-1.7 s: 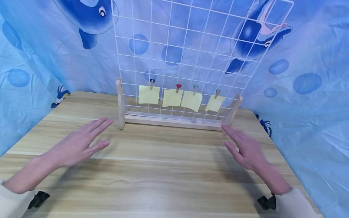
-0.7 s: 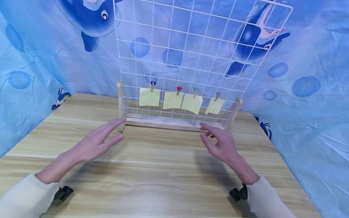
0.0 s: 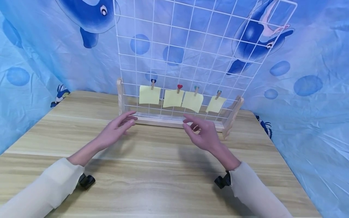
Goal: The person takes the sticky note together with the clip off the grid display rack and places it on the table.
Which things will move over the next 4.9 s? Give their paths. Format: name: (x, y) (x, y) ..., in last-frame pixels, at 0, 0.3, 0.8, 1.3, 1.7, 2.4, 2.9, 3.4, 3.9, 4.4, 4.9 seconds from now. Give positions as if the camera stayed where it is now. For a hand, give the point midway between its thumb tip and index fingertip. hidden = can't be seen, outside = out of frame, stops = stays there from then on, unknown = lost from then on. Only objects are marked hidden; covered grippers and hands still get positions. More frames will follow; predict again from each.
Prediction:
left hand: (130, 116) (132, 112) (132, 105) (134, 102) (135, 101) (136, 98) (140, 101) (140, 101) (140, 102) (140, 102) (138, 104)
right hand: (180, 120) (173, 116) (158, 99) (151, 85) (151, 82) (149, 79) stops

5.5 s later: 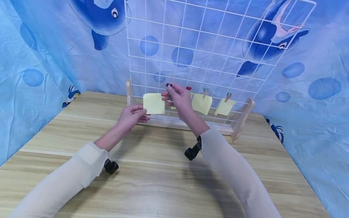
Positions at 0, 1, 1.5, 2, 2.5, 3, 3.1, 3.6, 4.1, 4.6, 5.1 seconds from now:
yellow sticky note: (154, 104) (150, 111) (142, 115) (130, 115) (118, 114) (107, 113) (105, 112) (97, 112) (94, 114) (92, 118) (91, 122)
wooden clip with dark blue heart: (169, 86) (174, 102) (183, 110) (198, 117) (214, 120) (226, 122) (229, 122) (240, 124) (249, 128) (254, 135) (256, 141)
left hand: (143, 110) (137, 117) (128, 121) (115, 122) (101, 121) (89, 120) (87, 120) (79, 119) (75, 120) (74, 123) (71, 125)
right hand: (163, 84) (167, 102) (177, 111) (192, 117) (208, 119) (221, 122) (223, 123) (234, 124) (246, 127) (251, 135) (254, 141)

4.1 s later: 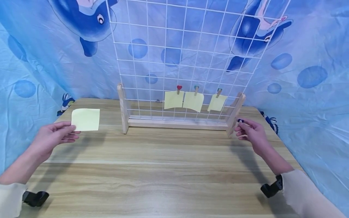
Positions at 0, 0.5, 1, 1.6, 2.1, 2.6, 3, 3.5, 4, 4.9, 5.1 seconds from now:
yellow sticky note: (86, 119) (83, 123) (83, 127) (85, 134) (86, 138) stops
wooden clip with dark blue heart: (240, 122) (246, 128) (249, 134) (246, 138) (244, 139) (243, 142) stops
left hand: (69, 127) (68, 130) (66, 131) (68, 137) (69, 139) (65, 141) (64, 137) (73, 137) (86, 136) (110, 134) (114, 132)
right hand: (238, 122) (245, 129) (248, 135) (245, 139) (244, 141) (244, 142) (244, 138) (233, 136) (222, 136) (208, 135) (204, 135)

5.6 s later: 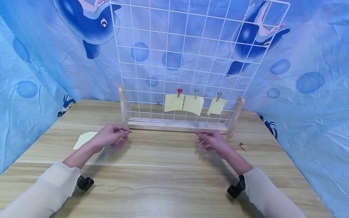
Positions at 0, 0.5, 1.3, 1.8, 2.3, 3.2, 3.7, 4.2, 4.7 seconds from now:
left hand: (125, 133) (136, 126) (154, 116) (158, 111) (162, 110) (167, 108) stops
right hand: (195, 135) (189, 130) (184, 113) (184, 101) (179, 91) (175, 89) stops

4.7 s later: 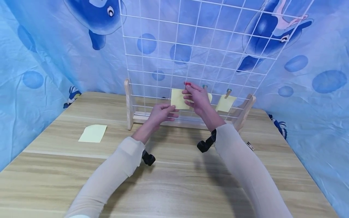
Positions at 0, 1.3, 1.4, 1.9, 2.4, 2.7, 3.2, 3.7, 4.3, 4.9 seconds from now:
yellow sticky note: (179, 99) (172, 110) (172, 111) (167, 121) (160, 130) (155, 130) (143, 130) (128, 131) (125, 135) (120, 139)
wooden clip with red heart: (188, 85) (195, 93) (197, 94) (211, 105) (229, 117) (238, 122) (248, 129) (259, 136) (264, 143) (263, 146)
left hand: (173, 106) (162, 118) (162, 119) (155, 129) (145, 138) (140, 139) (126, 137) (112, 134) (108, 137) (104, 141)
right hand: (183, 83) (189, 92) (192, 93) (206, 104) (223, 117) (232, 121) (243, 127) (255, 135) (261, 144) (262, 148)

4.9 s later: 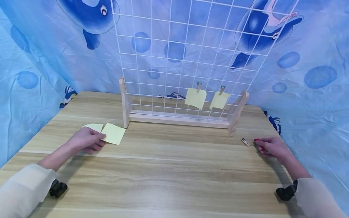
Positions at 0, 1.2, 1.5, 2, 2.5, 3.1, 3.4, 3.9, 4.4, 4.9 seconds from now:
left hand: (100, 139) (95, 143) (97, 141) (107, 137) (120, 137) (136, 134) (144, 130) (158, 127) (173, 122) (182, 109)
right hand: (256, 143) (255, 145) (252, 139) (244, 135) (230, 134) (213, 132) (206, 130) (197, 127) (192, 119) (195, 102)

